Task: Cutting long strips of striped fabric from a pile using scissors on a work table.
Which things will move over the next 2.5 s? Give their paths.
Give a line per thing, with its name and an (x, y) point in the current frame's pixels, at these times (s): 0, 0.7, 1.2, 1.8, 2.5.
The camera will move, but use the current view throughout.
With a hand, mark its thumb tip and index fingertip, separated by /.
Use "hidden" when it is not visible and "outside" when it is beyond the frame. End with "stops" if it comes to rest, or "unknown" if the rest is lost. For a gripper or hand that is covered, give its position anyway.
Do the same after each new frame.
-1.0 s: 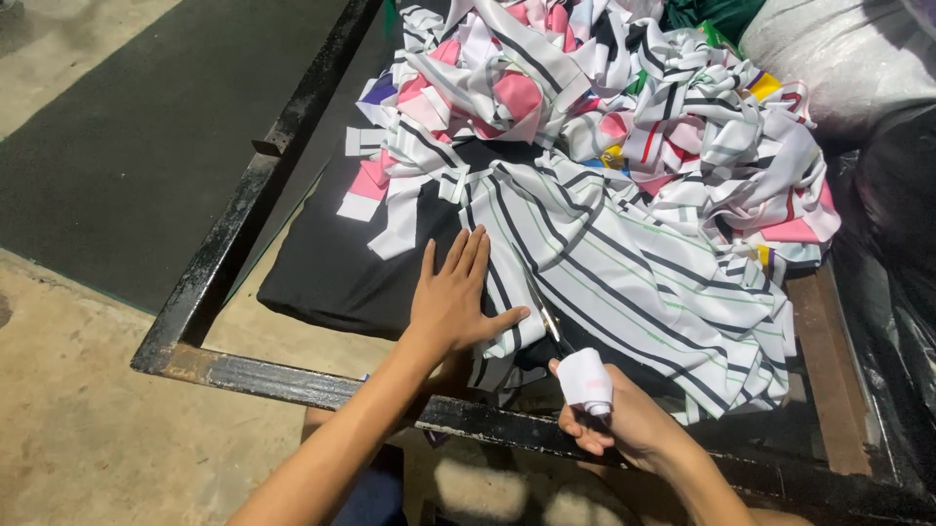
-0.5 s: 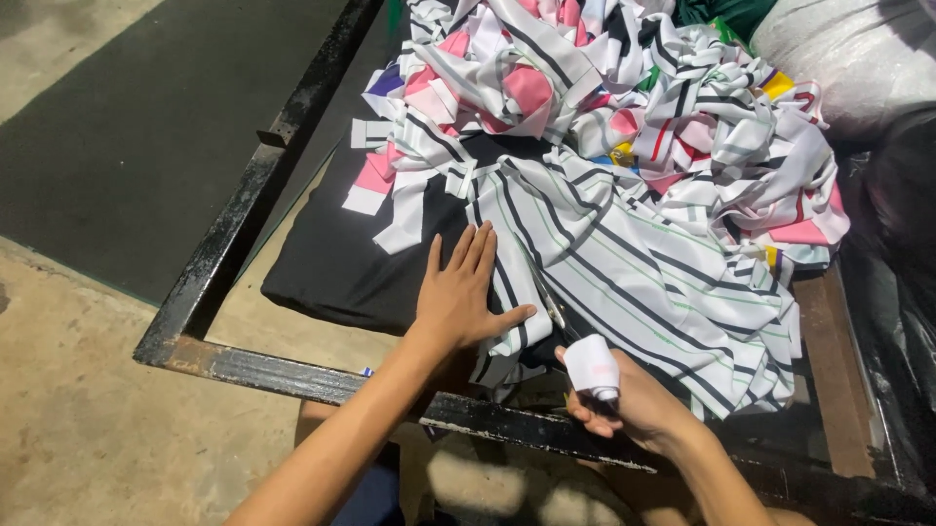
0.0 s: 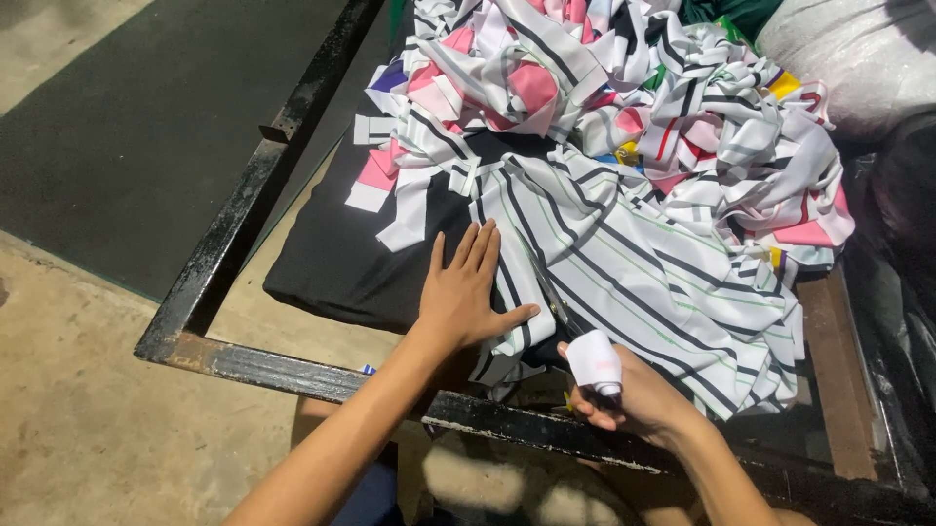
scissors with white cloth-wrapped handle: (569, 329) (562, 315) (556, 319) (551, 324) (547, 308)
right hand: (581, 364)/(557, 349) (578, 354)/(556, 331) (556, 367)/(529, 359) (550, 360)/(577, 379) (539, 341)/(557, 376)

